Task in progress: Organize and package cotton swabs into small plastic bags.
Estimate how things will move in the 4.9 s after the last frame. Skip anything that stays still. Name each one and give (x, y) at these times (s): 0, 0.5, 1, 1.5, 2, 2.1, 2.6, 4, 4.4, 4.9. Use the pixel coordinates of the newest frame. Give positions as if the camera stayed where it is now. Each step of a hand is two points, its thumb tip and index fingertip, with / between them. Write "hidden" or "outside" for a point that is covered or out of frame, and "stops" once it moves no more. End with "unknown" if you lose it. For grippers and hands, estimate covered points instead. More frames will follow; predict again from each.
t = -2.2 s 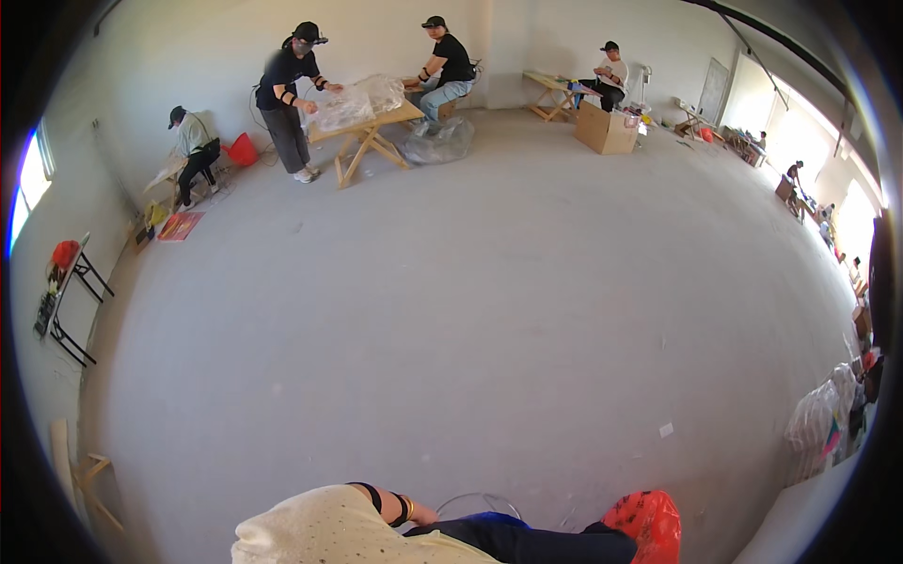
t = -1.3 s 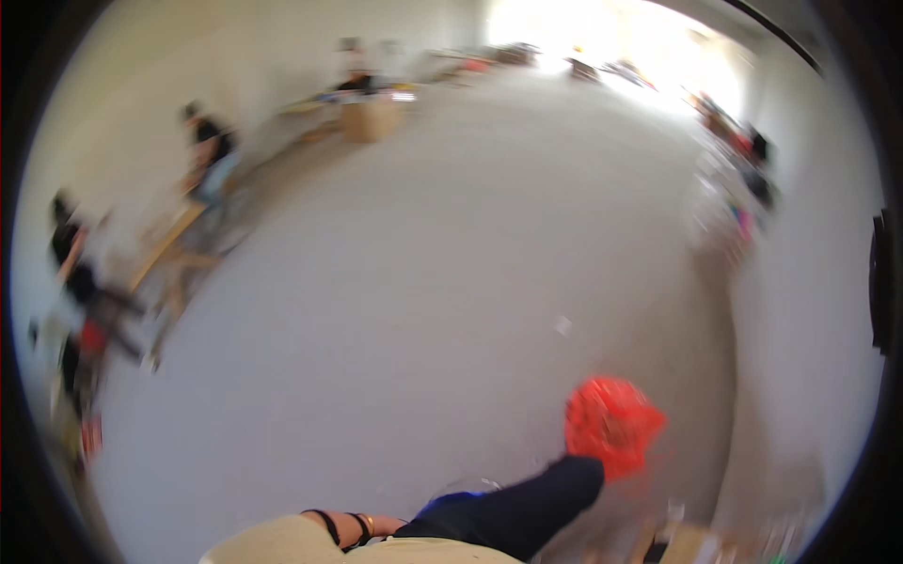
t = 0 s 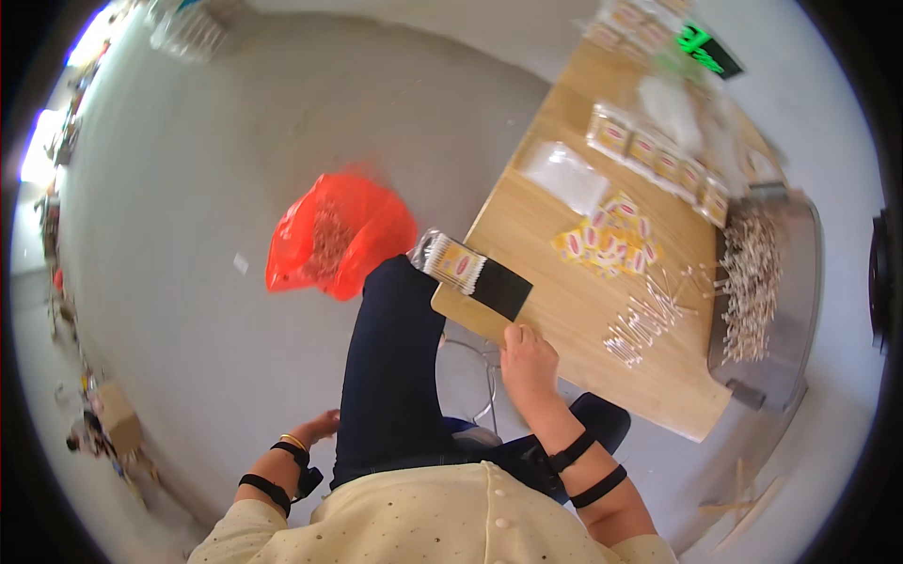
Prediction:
left hand: (348, 418)/(347, 416) (330, 308)/(322, 285) (609, 464)/(663, 441) (564, 298)/(599, 270) (485, 403)/(508, 273) (239, 272)/(188, 131) unknown
right hand: (502, 350)/(511, 339) (550, 342)/(554, 342) (622, 360)/(592, 322) (509, 501)/(502, 438) (542, 365)/(537, 323) (554, 385)/(549, 343) (601, 399)/(598, 360) (598, 303)/(604, 291) (620, 320)/(621, 312) (610, 363)/(620, 358)

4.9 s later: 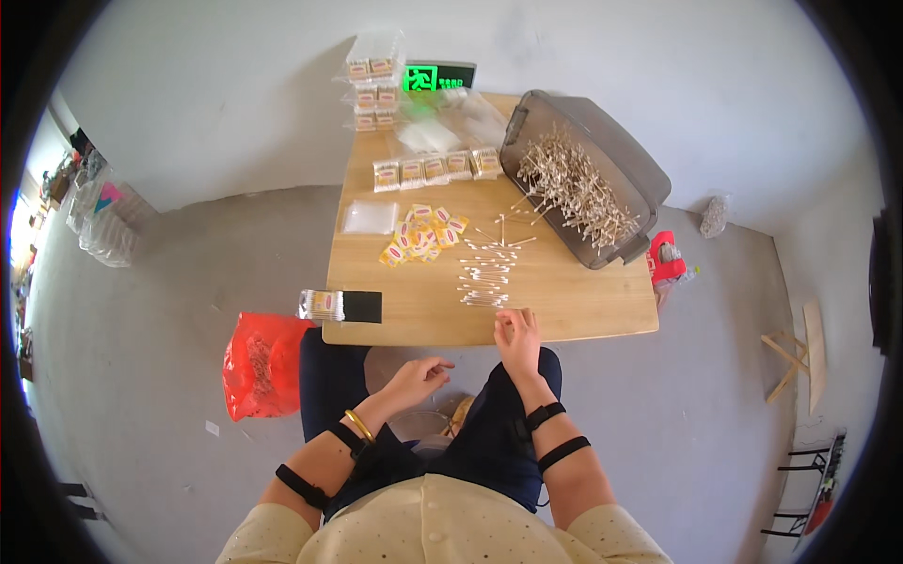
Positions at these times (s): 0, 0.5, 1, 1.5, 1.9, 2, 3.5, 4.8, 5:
single wooden cotton swab: hidden hidden hidden hidden hidden hidden hidden (379, 333) (389, 352)
left hand: (443, 375)/(449, 367) (447, 321)/(448, 301) (452, 327)/(455, 302) (451, 328)/(456, 300) unknown
right hand: (499, 325)/(501, 315) (489, 322)/(488, 303) (501, 317)/(504, 308) (488, 318)/(488, 306) (486, 316)/(483, 302) (486, 316)/(484, 302) (506, 276)/(508, 266) (390, 343)/(394, 331) (403, 360)/(405, 348)

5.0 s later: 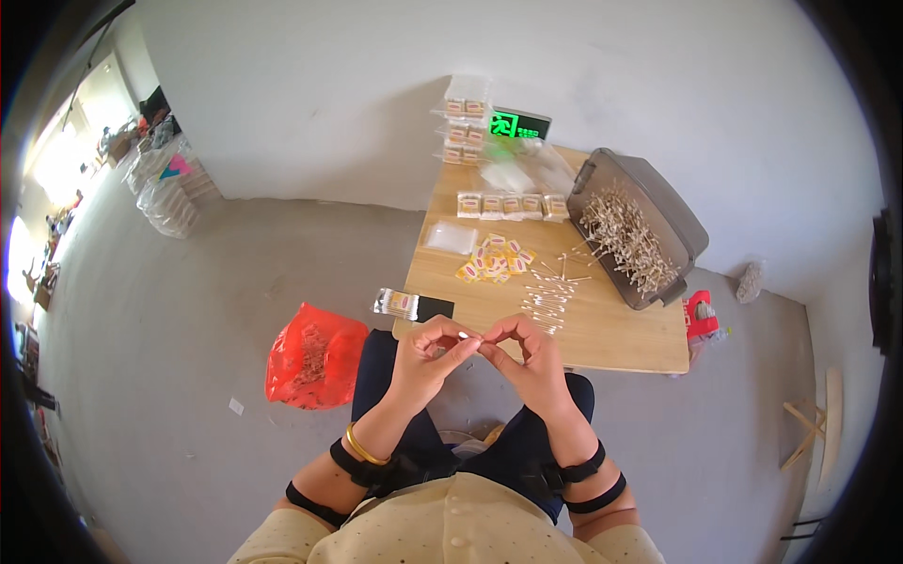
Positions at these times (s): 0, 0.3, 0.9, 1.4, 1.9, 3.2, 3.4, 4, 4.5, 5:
single wooden cotton swab: (474, 338) (486, 350) (556, 326) hidden hidden hidden hidden hidden hidden hidden
left hand: (472, 343)/(473, 336) (481, 351)/(483, 346) (499, 394)/(496, 371) (509, 347)/(507, 340) (499, 337)/(501, 335) (500, 335)/(501, 333) unknown
right hand: (484, 347)/(488, 338) (500, 360)/(500, 356) (559, 329)/(562, 326) (546, 339)/(545, 333) (545, 337)/(539, 326) (549, 321)/(546, 316) (548, 321)/(545, 316) (552, 317)/(548, 312) (550, 319)/(544, 315) (542, 347)/(568, 315)

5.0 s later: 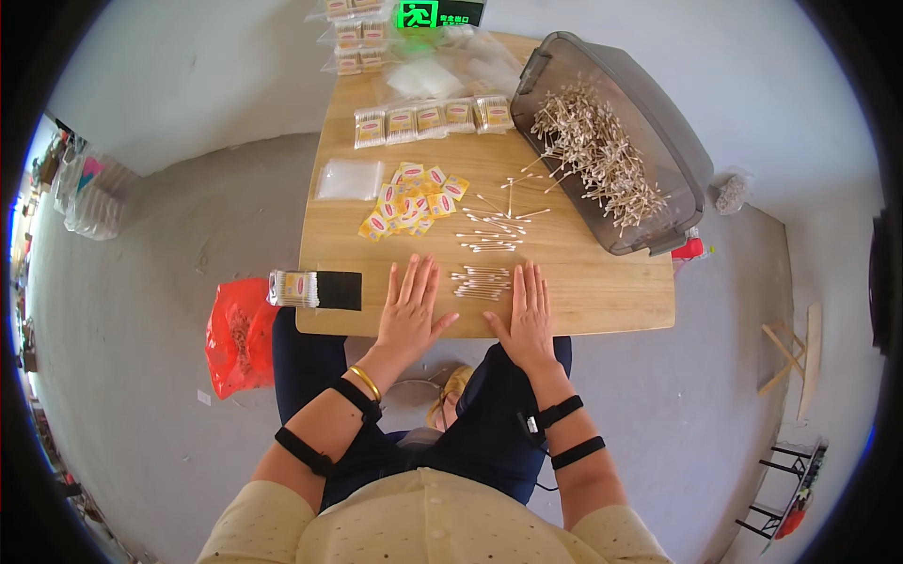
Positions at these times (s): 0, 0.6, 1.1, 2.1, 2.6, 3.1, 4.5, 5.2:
left hand: (456, 315)/(436, 267) (485, 316)/(469, 262) (482, 321)/(474, 271) (472, 313)/(449, 260) (455, 332)/(445, 291) (457, 329)/(448, 289) (460, 312)/(450, 276) (464, 306)/(456, 269)
right hand: (490, 310)/(522, 267) (463, 306)/(489, 262) (486, 324)/(523, 277) (457, 309)/(488, 266) stops

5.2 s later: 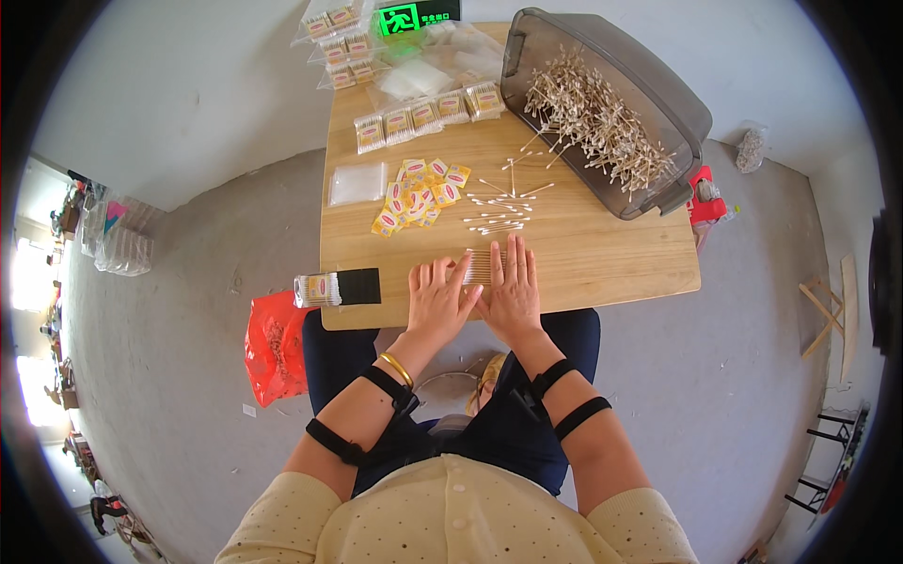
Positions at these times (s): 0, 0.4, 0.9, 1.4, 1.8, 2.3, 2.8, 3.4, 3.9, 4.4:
small plastic swab bag with yellow label: (317, 290) (314, 286) (323, 290) (337, 289) (334, 290) (332, 292) stops
bunch of wooden cotton swabs: (484, 266) (488, 266) (375, 284) (366, 285) (357, 287) (355, 288) (350, 287) hidden hidden hidden
left hand: (478, 289)/(466, 254) (362, 289)/(358, 278) (293, 285)/(291, 283) (312, 267)/(330, 282) (308, 269)/(329, 284) (304, 269)/(321, 287) stops
right hand: (473, 288)/(498, 243) (474, 288)/(502, 244) (372, 303)/(378, 261) (368, 299)/(372, 258) (359, 300)/(359, 261) (356, 305)/(366, 260) (345, 317)/(363, 264) (350, 326)/(362, 274) (359, 342)/(362, 296) (344, 333)/(352, 285)

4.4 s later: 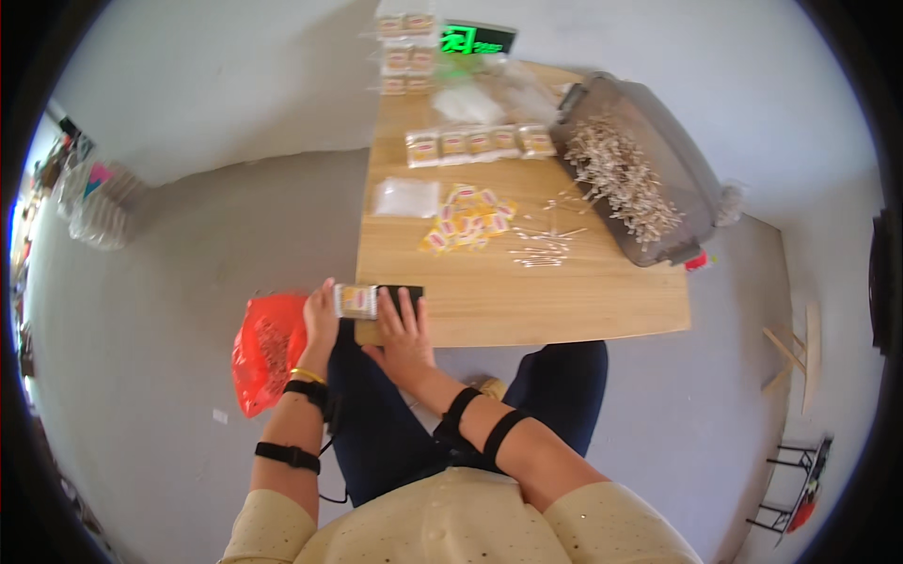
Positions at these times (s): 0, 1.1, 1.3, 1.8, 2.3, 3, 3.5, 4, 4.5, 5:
small plastic swab bag with yellow label: (354, 300) (351, 301) (351, 301) (351, 301) (351, 301) (357, 302) (345, 303) (301, 301) (345, 284) (506, 352)
left hand: (332, 279)/(338, 298) (384, 353)/(381, 352) (462, 398)/(462, 377) unknown
right hand: (370, 348)/(385, 299) (493, 344)/(508, 299) (493, 339)/(504, 295) (513, 347)/(519, 311) (500, 336)/(506, 311) (378, 308)/(366, 293) (374, 320)/(363, 307) (320, 315)/(317, 303) (376, 296)/(388, 295) (513, 346)/(521, 338)

